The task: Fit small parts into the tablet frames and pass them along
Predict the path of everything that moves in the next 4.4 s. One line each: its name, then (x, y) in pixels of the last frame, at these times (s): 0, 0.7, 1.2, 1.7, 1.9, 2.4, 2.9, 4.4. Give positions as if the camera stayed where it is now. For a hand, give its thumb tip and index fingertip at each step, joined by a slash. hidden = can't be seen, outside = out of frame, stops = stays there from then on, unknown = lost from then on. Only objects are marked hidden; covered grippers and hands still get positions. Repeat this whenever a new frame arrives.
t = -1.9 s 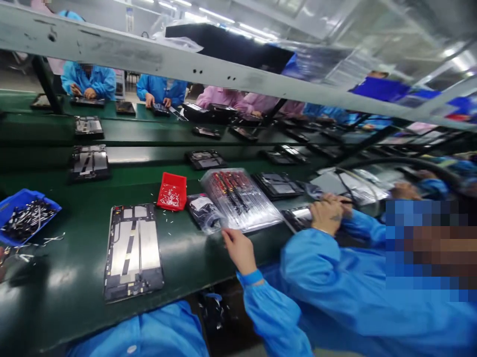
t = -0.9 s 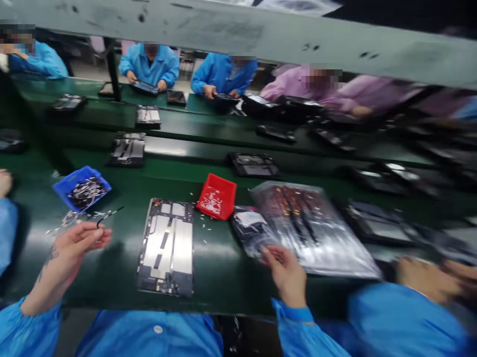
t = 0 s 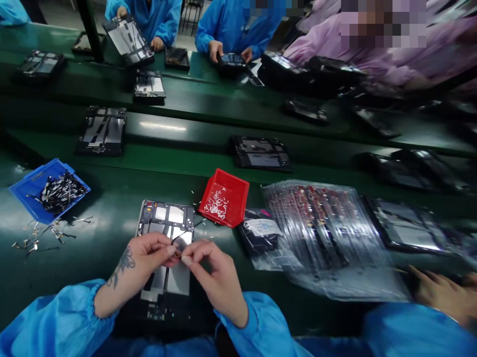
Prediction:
thin black flex cable: (180, 243) (178, 245) (181, 240) (234, 223) (247, 207) (251, 201) (238, 192) (235, 195)
left hand: (180, 248)/(176, 251) (176, 250)/(176, 257) (187, 248)/(180, 241) (243, 233)/(226, 217) (255, 216)/(246, 205) (256, 205)/(251, 206) (254, 194)/(246, 199) (231, 201)/(237, 200)
right hand: (185, 257)/(196, 266) (184, 259)/(192, 277) (188, 244)/(198, 249) (267, 203)/(255, 206) (272, 193)/(262, 198) (258, 193)/(250, 195) (246, 184)/(234, 181) (240, 202)/(228, 196)

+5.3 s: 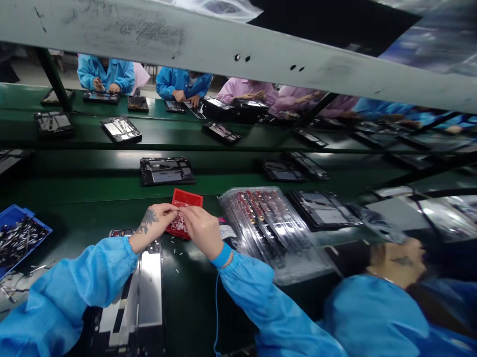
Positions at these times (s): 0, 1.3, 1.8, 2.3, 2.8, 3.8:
thin black flex cable: (178, 209) (104, 284) (112, 269) (110, 272) (110, 271) (116, 264)
left hand: (179, 213)/(182, 214) (96, 288)/(99, 303) (98, 277)/(101, 273) (102, 282)/(101, 275) (102, 282)/(103, 282) (102, 284)/(117, 273)
right hand: (184, 212)/(179, 211) (99, 285)/(111, 298) (113, 277)/(120, 287) (110, 274)/(114, 282) (113, 260)/(114, 265) (120, 258)/(122, 255)

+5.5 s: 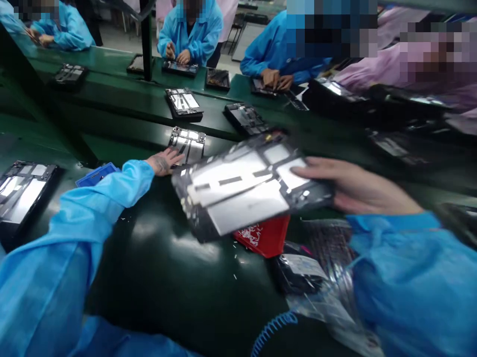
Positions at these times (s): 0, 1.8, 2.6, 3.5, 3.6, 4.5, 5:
tablet frame with silver plates: (250, 185) (160, 155) stops
tablet frame with silver plates: (186, 146) (187, 260) stops
thin black flex cable: hidden (60, 252) (182, 251) (226, 266) (228, 272) (224, 277) (270, 253)
tiny dark component: hidden hidden (298, 340) (221, 283) (221, 285) (218, 284) hidden
left hand: (176, 166)/(178, 153) (52, 248)/(54, 244) (188, 275)/(178, 261) (222, 282)/(218, 281) (219, 280)/(217, 282) (215, 279)/(217, 285) (282, 267)/(266, 244)
right hand: (275, 180)/(267, 177) (308, 306)/(303, 312) (305, 337)/(296, 339) (227, 287)/(226, 293) (228, 288)/(225, 293) (223, 282)/(225, 284) (312, 245)/(296, 243)

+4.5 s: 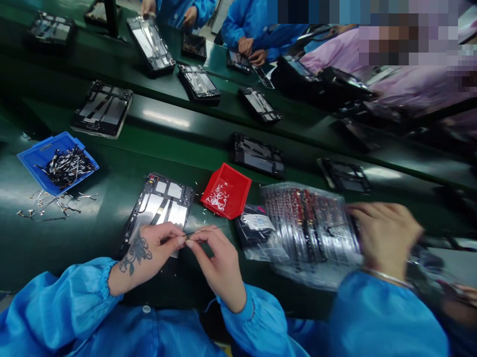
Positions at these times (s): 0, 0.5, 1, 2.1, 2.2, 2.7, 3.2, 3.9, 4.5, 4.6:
thin black flex cable: (191, 235) (232, 208) (249, 186) (243, 185) (240, 185) (227, 175) (183, 201) (146, 214) stops
left hand: (183, 238)/(185, 243) (240, 217)/(228, 201) (250, 187)/(248, 190) (242, 189)/(244, 193) (240, 191)/(243, 194) (230, 182)/(232, 182) (184, 203)/(179, 208) (134, 223)/(132, 230) (140, 221)/(134, 227) (140, 222)/(134, 227)
right hand: (190, 239)/(192, 241) (266, 193)/(253, 195) (274, 180)/(266, 180) (252, 190)/(241, 188) (248, 193)/(237, 187) (237, 192)/(232, 192) (185, 202)/(182, 210) (145, 220)/(153, 226) (148, 219)/(152, 227) (146, 217)/(147, 223)

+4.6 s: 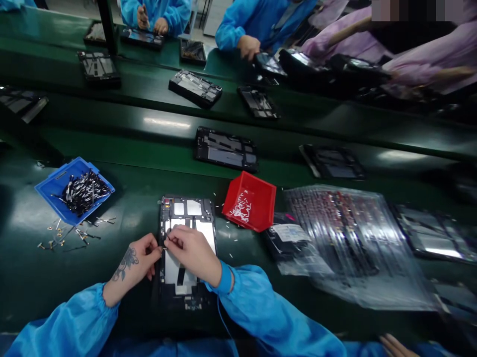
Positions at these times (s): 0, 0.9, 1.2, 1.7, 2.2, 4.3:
tablet frame with silver plates: (187, 254) (187, 254) (187, 254) (187, 254) (187, 254) (246, 151)
tablet frame with silver plates: (226, 149) (226, 149) (226, 149) (226, 149) (226, 149) (175, 131)
left hand: (161, 247)/(155, 252) (160, 248)/(161, 252) (161, 247)/(158, 250) (161, 249)/(170, 250) (160, 250)/(174, 243) (168, 158)/(171, 148)
right hand: (167, 241)/(169, 248) (174, 231)/(174, 233) (173, 231)/(174, 233) (173, 229)/(174, 232) (172, 228)/(174, 231) (286, 129)/(265, 135)

